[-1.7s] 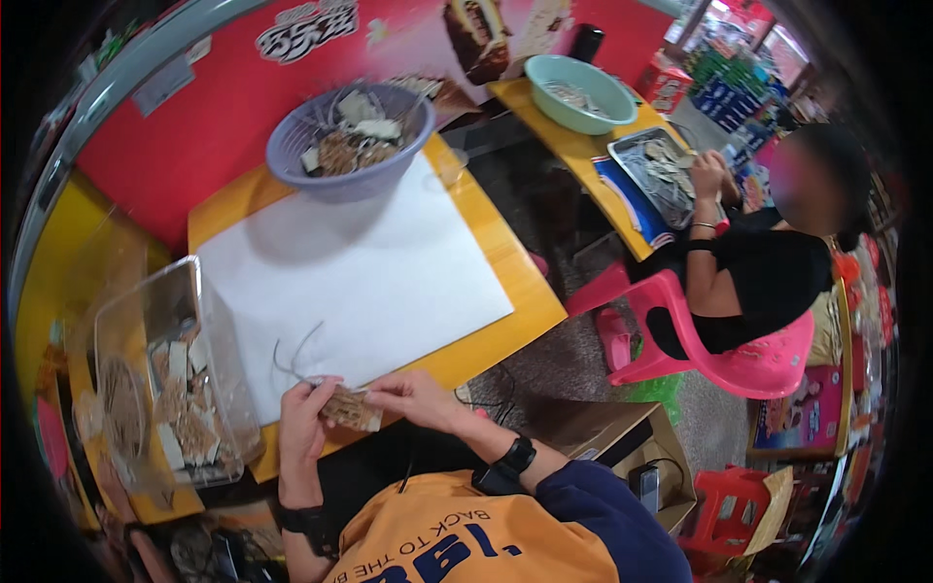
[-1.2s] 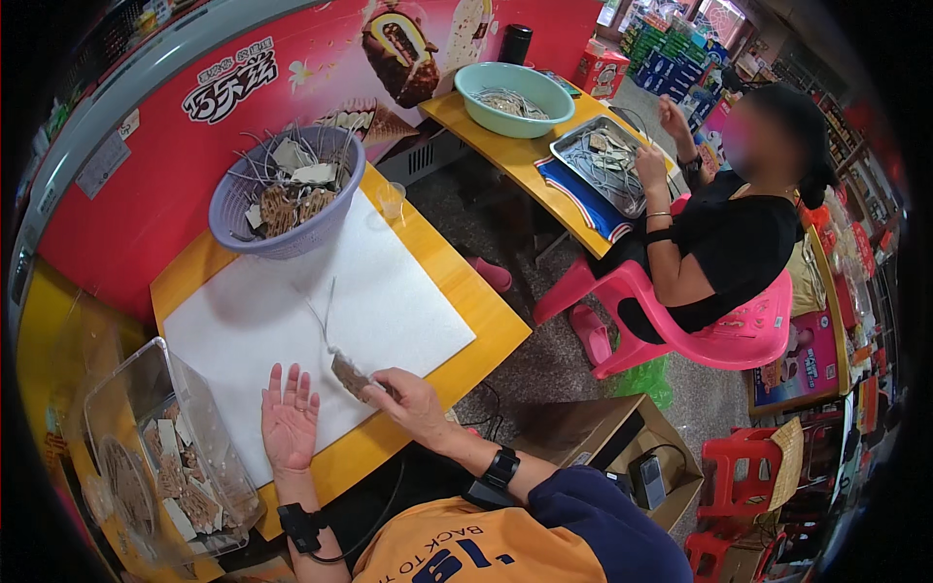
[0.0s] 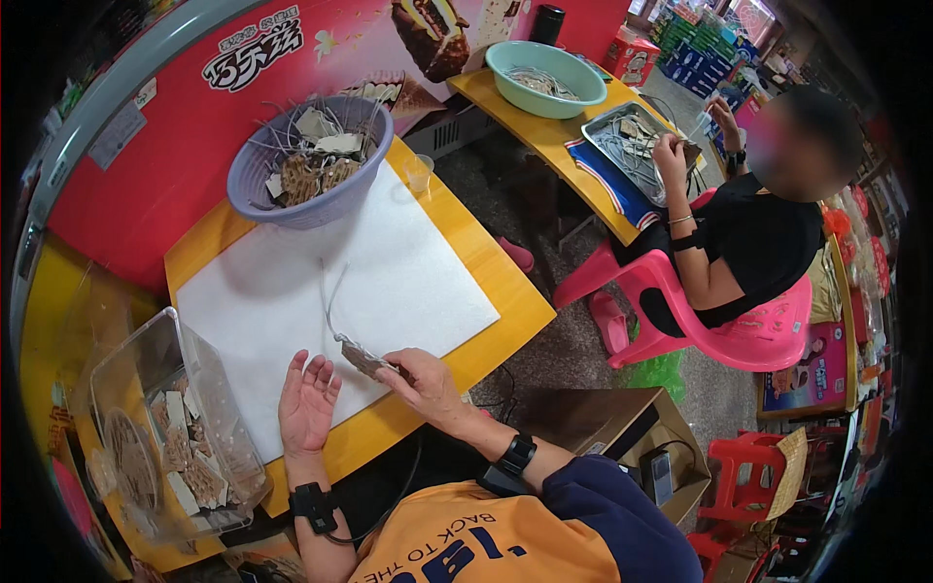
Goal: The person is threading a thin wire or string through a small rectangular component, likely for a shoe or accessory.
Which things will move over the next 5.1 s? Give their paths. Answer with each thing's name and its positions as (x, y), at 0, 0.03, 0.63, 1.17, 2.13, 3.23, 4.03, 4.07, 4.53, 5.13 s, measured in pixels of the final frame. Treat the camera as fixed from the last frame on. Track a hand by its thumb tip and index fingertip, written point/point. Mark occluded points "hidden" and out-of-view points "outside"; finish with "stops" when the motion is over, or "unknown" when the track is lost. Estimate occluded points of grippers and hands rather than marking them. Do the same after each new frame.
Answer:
brown cardboard tag with gray string: (363, 360) (363, 362) (363, 355) (367, 353) (372, 351) (369, 353) (387, 345) (389, 343) stops
left hand: (292, 368)/(302, 350) (292, 369)/(303, 351) (291, 365)/(304, 347) (248, 371)/(289, 330) unknown
right hand: (381, 369)/(386, 356) (381, 370)/(387, 358) (382, 367)/(388, 354) (386, 364)/(392, 352) (390, 361)/(398, 321) (389, 363)/(381, 336) (401, 352)/(395, 326) (402, 350)/(397, 325) (405, 345)/(400, 321) (397, 342)/(394, 319)

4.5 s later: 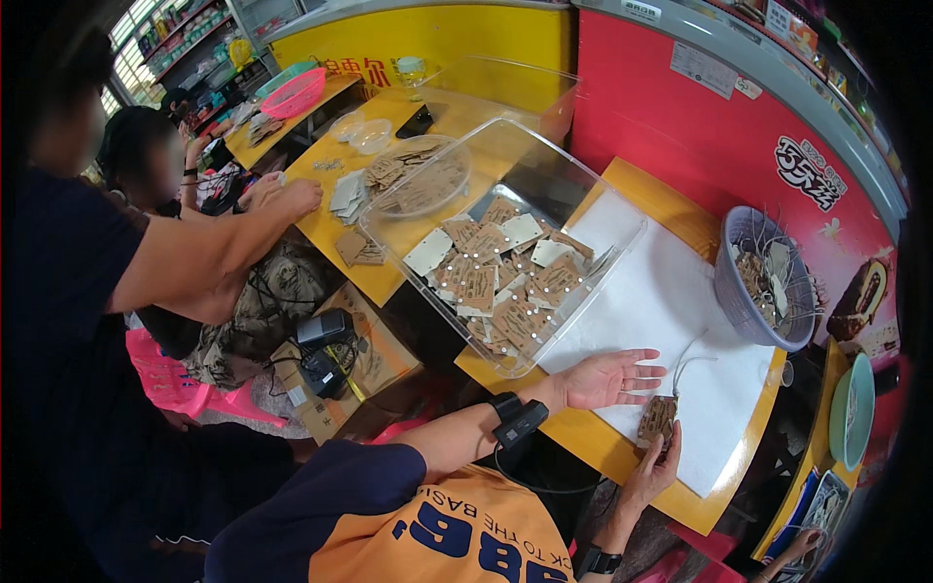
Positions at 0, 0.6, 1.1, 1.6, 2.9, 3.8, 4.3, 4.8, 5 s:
brown cardboard tag with gray string: (657, 418) (658, 414) (664, 402) (653, 399) (664, 411) stops
left hand: (633, 353)/(656, 351) (622, 326)/(629, 390) (282, 269)/(310, 224) (337, 318)/(365, 344) (533, 427)/(537, 420) (488, 327)/(497, 385) (489, 326)/(516, 371) stops
right hand: (659, 436)/(673, 422) (660, 429)/(674, 416) (661, 416)/(677, 402) (657, 417)/(672, 403) (665, 425)/(679, 412) stops

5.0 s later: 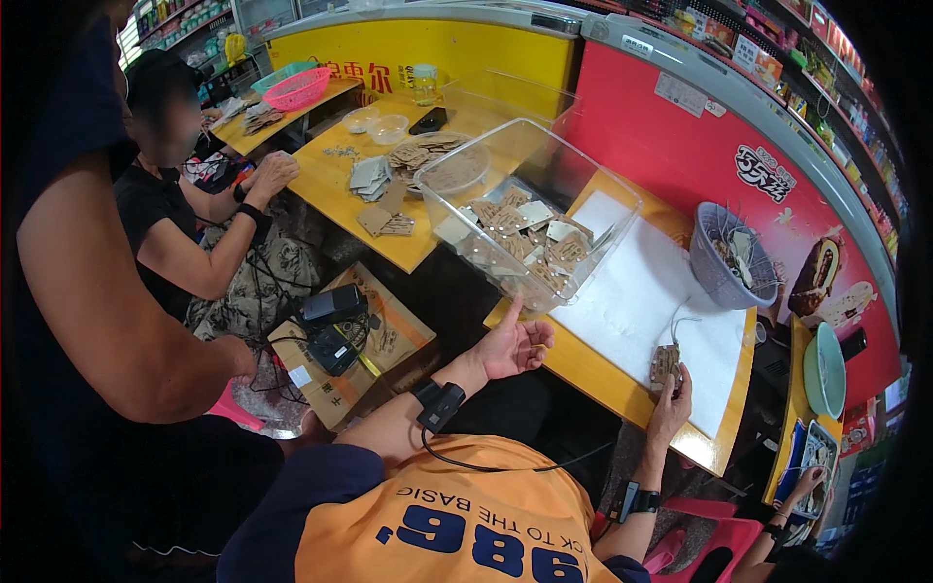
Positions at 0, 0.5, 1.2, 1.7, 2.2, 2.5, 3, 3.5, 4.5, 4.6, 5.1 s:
left hand: (513, 294)/(543, 331) (501, 289)/(533, 326) (505, 288)/(534, 324) (507, 293)/(526, 315) (529, 320)/(535, 332) (534, 326)/(542, 337) stops
right hand: (669, 374)/(679, 361) (662, 373)/(675, 361) (664, 374)/(677, 364) (662, 369)/(672, 360) (665, 374)/(673, 365) (669, 375)/(677, 364) (676, 376)/(680, 365) (720, 409)/(716, 379) (649, 376)/(649, 396) (642, 375)/(643, 394) (639, 374)/(642, 392)

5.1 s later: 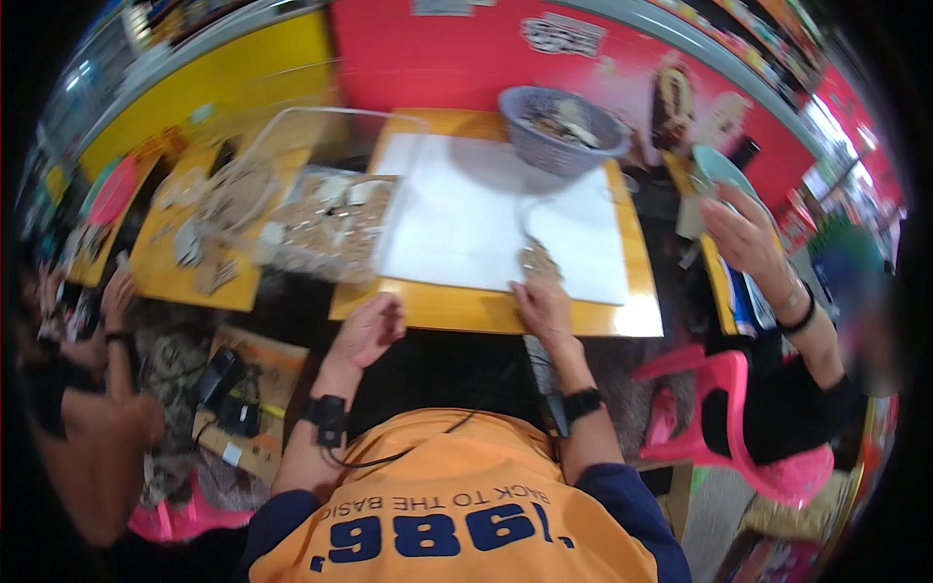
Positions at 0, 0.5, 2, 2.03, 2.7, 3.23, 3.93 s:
brown cardboard tag with gray string: (538, 262) (538, 262) (521, 308) (522, 314) hidden hidden hidden
left hand: (381, 294)/(391, 302) (391, 292)/(403, 301) (383, 299)/(393, 308) (384, 302)/(394, 311) (387, 301)/(400, 308) (383, 331)/(391, 329) unknown
right hand: (510, 283)/(525, 296) (520, 281)/(535, 293) (530, 298)/(524, 282) (531, 305)/(523, 289) (522, 183)/(535, 156) (475, 261)/(470, 246) (465, 262)/(461, 254)

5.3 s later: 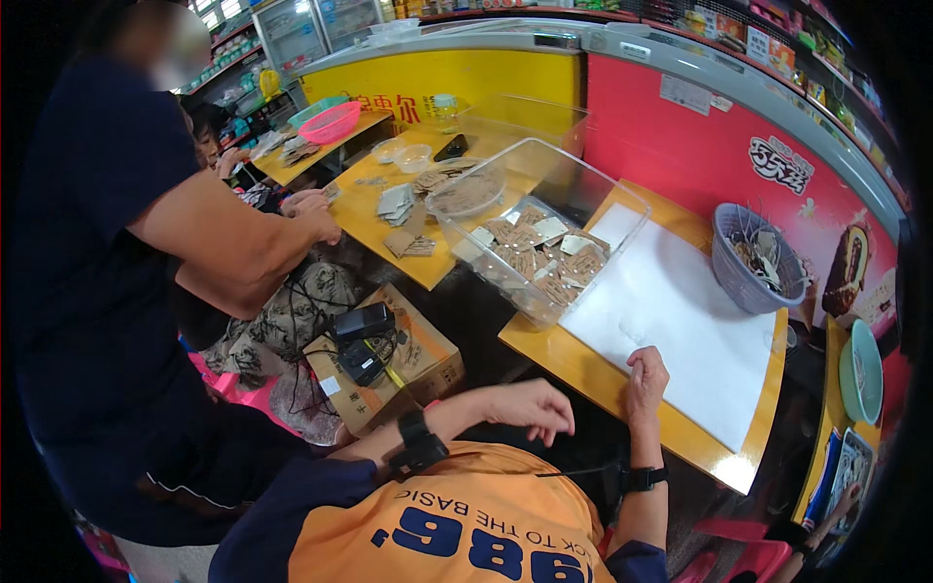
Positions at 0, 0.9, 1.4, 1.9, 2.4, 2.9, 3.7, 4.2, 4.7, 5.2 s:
right hand: (639, 359)/(633, 360) (648, 348)/(635, 360) (650, 349)/(639, 349) (642, 360)/(635, 363) (643, 355)/(635, 350) (649, 348)/(633, 348) (650, 347)/(635, 342) (639, 351)/(634, 334) (645, 342)/(644, 326) (654, 343)/(652, 328)

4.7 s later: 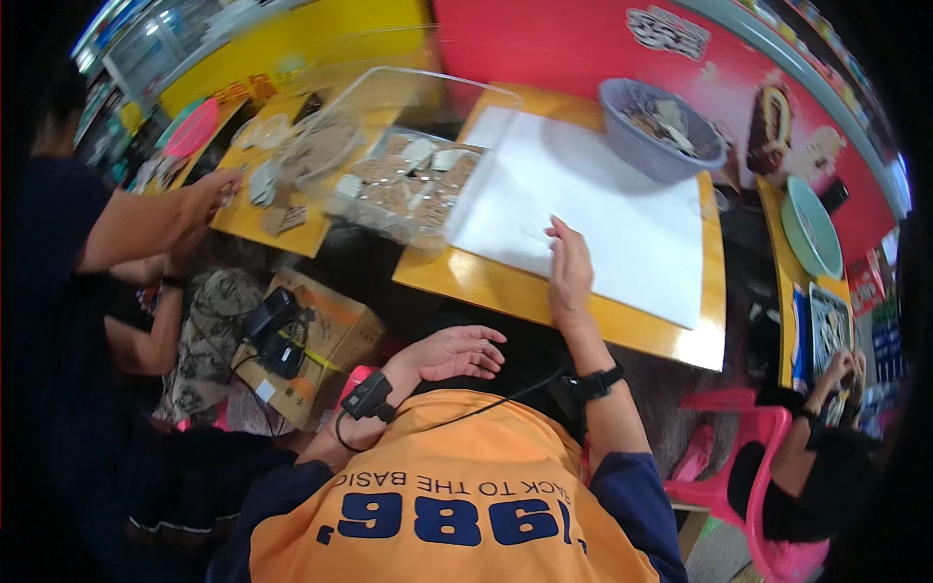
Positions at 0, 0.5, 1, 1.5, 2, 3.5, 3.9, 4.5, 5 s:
left hand: (484, 340)/(501, 337) (497, 339)/(513, 337) (499, 339)/(514, 337) (499, 340)/(514, 337) (497, 339)/(512, 337) (499, 335)/(515, 332) (500, 325)/(518, 327) stops
right hand: (557, 240)/(552, 223) (569, 238)/(562, 223) (572, 238)/(558, 228) (572, 254)/(563, 256) (565, 247)/(553, 248) (568, 246)/(559, 241) (570, 238)/(565, 227) stops

